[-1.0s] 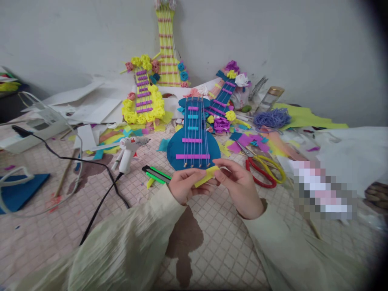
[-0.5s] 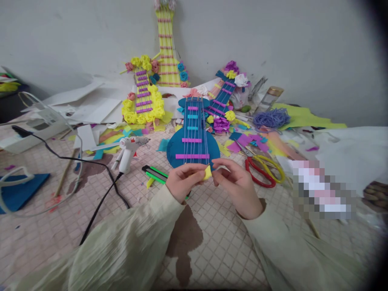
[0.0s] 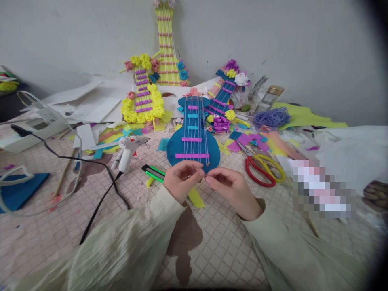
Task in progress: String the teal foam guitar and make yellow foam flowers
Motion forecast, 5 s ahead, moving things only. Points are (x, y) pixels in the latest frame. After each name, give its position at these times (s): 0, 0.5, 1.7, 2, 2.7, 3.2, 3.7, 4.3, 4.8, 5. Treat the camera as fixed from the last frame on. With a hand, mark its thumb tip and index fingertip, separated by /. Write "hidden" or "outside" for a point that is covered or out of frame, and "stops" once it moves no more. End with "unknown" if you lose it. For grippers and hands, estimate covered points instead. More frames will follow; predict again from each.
yellow foam strip: (195, 196) (194, 194) (207, 174) (208, 173) (206, 174) (209, 186) (207, 182) (202, 174) (206, 170) (211, 179)
left hand: (206, 173)/(203, 169) (199, 168)/(199, 164) (212, 176)/(217, 186) (210, 176)/(216, 183) (210, 179)/(215, 174) (206, 185)/(219, 182) (210, 186)/(218, 178) (208, 176)/(209, 175) (198, 166)/(201, 167) (206, 171)/(207, 173)
right hand: (206, 179)/(206, 180) (198, 199)/(199, 202) (214, 173)/(212, 176) (218, 170)/(216, 170) (219, 174)/(217, 170) (221, 185)/(222, 185) (219, 187)/(223, 189) (216, 174)/(213, 172) (217, 170)/(215, 171) (213, 175)/(212, 178)

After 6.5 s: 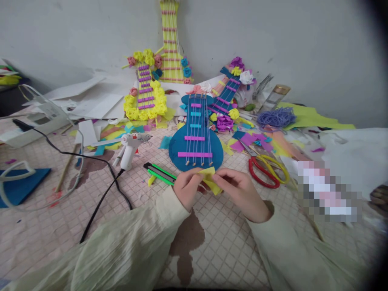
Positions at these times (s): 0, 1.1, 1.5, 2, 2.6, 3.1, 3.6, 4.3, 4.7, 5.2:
yellow foam strip: (210, 179) (209, 186) (208, 185) (209, 188) (211, 189) (209, 187) (210, 189) (211, 190) (211, 190) (209, 187)
left hand: (206, 174)/(212, 177) (210, 179)/(215, 186) (212, 179)/(214, 186) (214, 181)/(213, 195) (217, 183)/(215, 194) (216, 181)/(212, 189) unknown

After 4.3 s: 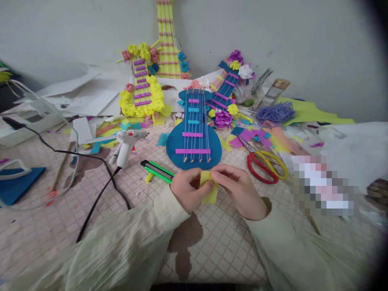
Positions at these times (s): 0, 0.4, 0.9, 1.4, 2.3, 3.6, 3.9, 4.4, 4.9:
left hand: (215, 182)/(210, 188) (215, 182)/(209, 189) (212, 179)/(206, 186) (211, 177)/(205, 184) (212, 178)/(206, 184) (214, 180)/(208, 186) (212, 177)/(208, 178) (212, 176)/(212, 174) (210, 175)/(210, 172)

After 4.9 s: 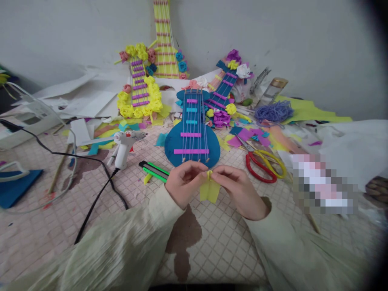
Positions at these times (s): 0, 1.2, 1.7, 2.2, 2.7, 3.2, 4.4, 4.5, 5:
yellow foam strip: (209, 188) (209, 191) (209, 192) (210, 190) (210, 189) (211, 187) (217, 180) stops
left hand: (208, 175)/(208, 172) (209, 177)/(208, 174) (209, 179)/(209, 175) (209, 178)/(207, 182) (208, 178)/(205, 183) (206, 177)/(205, 183) (212, 185)/(213, 190) (213, 186)/(213, 190) (207, 181)/(208, 186)
right hand: (211, 173)/(211, 179) (208, 175)/(207, 178) (208, 175)/(207, 178) (210, 173)/(209, 177) (210, 173)/(208, 177) (213, 171)/(212, 174) (216, 169)/(215, 171) stops

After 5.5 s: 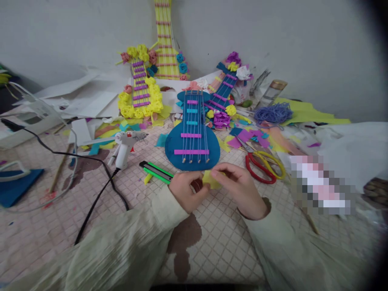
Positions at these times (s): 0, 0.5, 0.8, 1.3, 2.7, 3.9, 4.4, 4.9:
yellow foam strip: (211, 180) (206, 185) (204, 191) (206, 185) (203, 183) (209, 185) stops
left hand: (207, 185)/(203, 192) (200, 183)/(194, 191) (203, 182)/(194, 191) (209, 177)/(202, 190) (208, 177)/(205, 189) (212, 181)/(208, 190) stops
right hand: (212, 172)/(211, 174) (211, 174)/(211, 177) (208, 180)/(207, 181) (212, 174)/(213, 176) (214, 177)/(209, 177) (211, 173)/(209, 175) stops

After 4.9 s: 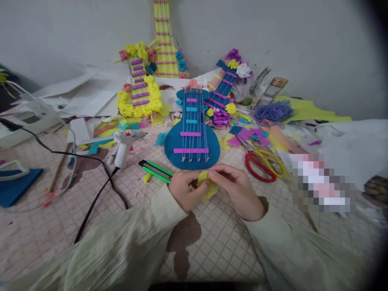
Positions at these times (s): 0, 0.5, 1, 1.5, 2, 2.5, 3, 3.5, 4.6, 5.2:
yellow foam strip: (207, 184) (208, 184) (207, 184) (205, 182) (203, 179) (208, 185) (208, 186) (210, 189) (210, 191) (211, 192)
left hand: (210, 182)/(210, 191) (210, 181)/(209, 190) (210, 180)/(208, 191) (207, 179)/(205, 188) (204, 175)/(202, 186) (210, 180)/(206, 192) (209, 181)/(205, 194) (208, 185)/(202, 197) (210, 187)/(201, 197) (210, 188)/(203, 198)
right hand: (210, 173)/(207, 175) (210, 173)/(209, 175) (209, 174)/(207, 177) (208, 173)/(206, 176) (210, 172)/(208, 176) (209, 173)/(207, 175) (208, 173)/(206, 177) (216, 159)/(215, 161) (208, 159)/(208, 160) (208, 162)/(204, 160)

